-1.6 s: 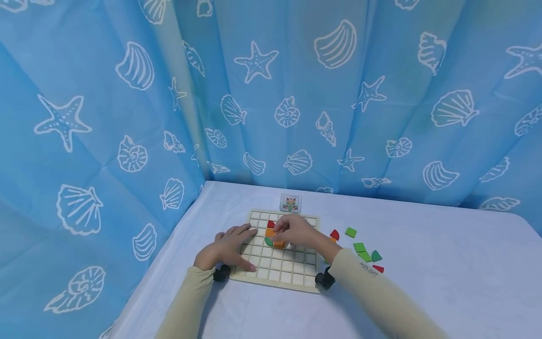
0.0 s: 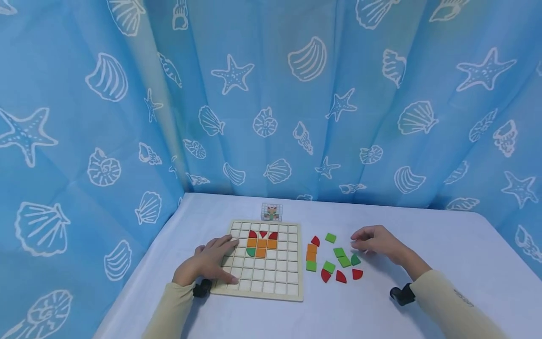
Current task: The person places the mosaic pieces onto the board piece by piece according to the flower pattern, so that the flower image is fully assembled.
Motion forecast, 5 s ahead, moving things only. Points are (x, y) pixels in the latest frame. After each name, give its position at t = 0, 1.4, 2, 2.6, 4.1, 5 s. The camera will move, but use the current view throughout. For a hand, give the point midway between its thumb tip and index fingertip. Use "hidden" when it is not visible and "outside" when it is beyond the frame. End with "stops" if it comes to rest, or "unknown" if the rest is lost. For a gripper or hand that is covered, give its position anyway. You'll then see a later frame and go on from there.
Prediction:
dark green quarter-circle tile: (355, 260) (355, 258) (355, 257) (354, 255) (323, 232) (298, 238)
right hand: (351, 237) (353, 254) (353, 255) (354, 251) (324, 227) (299, 233)

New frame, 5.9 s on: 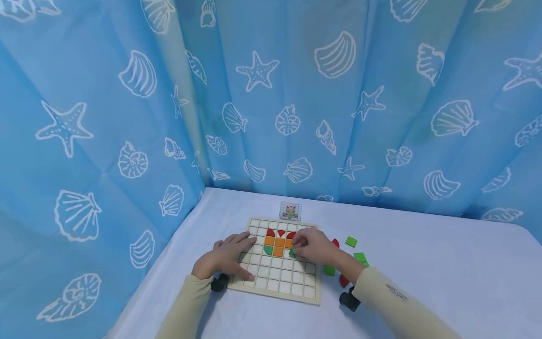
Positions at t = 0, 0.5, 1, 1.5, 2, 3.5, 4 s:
right hand: (295, 245) (292, 247) (290, 248) (290, 250) (292, 251) (331, 232) (346, 232)

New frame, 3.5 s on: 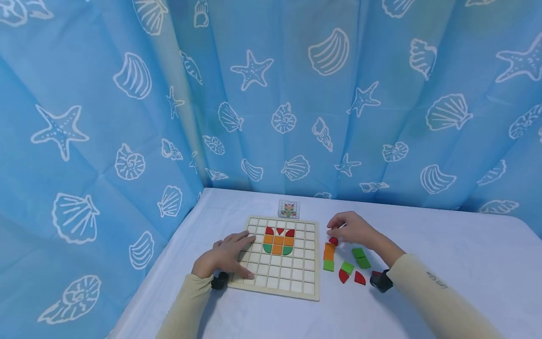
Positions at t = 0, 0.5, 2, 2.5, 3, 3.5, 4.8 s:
light green square tile: (349, 237) (349, 237) (351, 238) (349, 225) (341, 219) (337, 218) (281, 246)
right hand: (329, 228) (344, 229) (349, 236) (346, 226) (337, 216) (333, 212) (284, 241)

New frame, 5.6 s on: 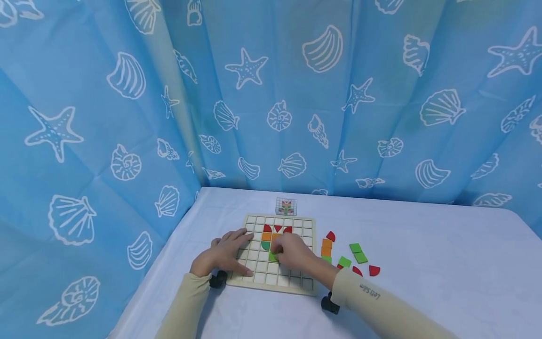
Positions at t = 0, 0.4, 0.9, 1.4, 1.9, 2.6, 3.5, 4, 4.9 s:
red quarter-circle tile: (330, 236) (330, 236) (330, 236) (330, 236) (330, 236) (330, 235) (332, 234) (331, 219) (295, 226)
right hand: (276, 252) (274, 254) (281, 242) (309, 228) (329, 230) (330, 234) (332, 236) (329, 219) (294, 222)

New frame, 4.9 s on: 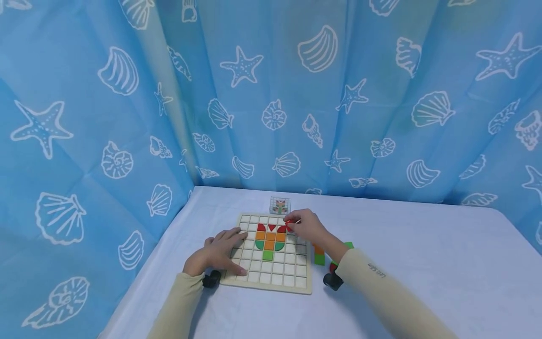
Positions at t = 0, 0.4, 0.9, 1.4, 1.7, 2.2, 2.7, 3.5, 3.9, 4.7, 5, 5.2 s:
red quarter-circle tile: (290, 225) (275, 229) (267, 244) (258, 251) stops
right hand: (289, 221) (277, 228) (268, 236) (259, 245) (258, 247) (259, 249) (260, 242) (306, 227) (323, 228) (344, 242) stops

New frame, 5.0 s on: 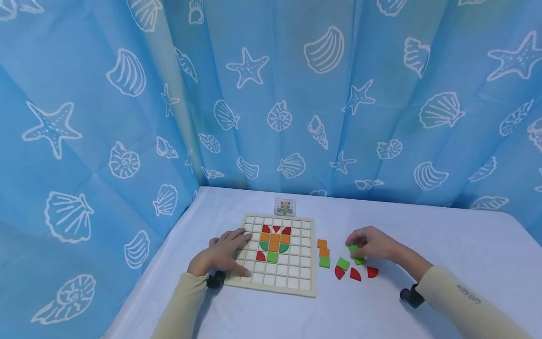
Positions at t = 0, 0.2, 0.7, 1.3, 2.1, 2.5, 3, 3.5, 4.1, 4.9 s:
light green square tile: (353, 249) (354, 249) (357, 247) (356, 246) (356, 240) (349, 230) (319, 211) (279, 222) (255, 245) (249, 254)
right hand: (348, 249) (349, 247) (351, 243) (352, 243) (353, 241) (347, 228) (321, 208) (284, 218) (260, 239) (256, 250)

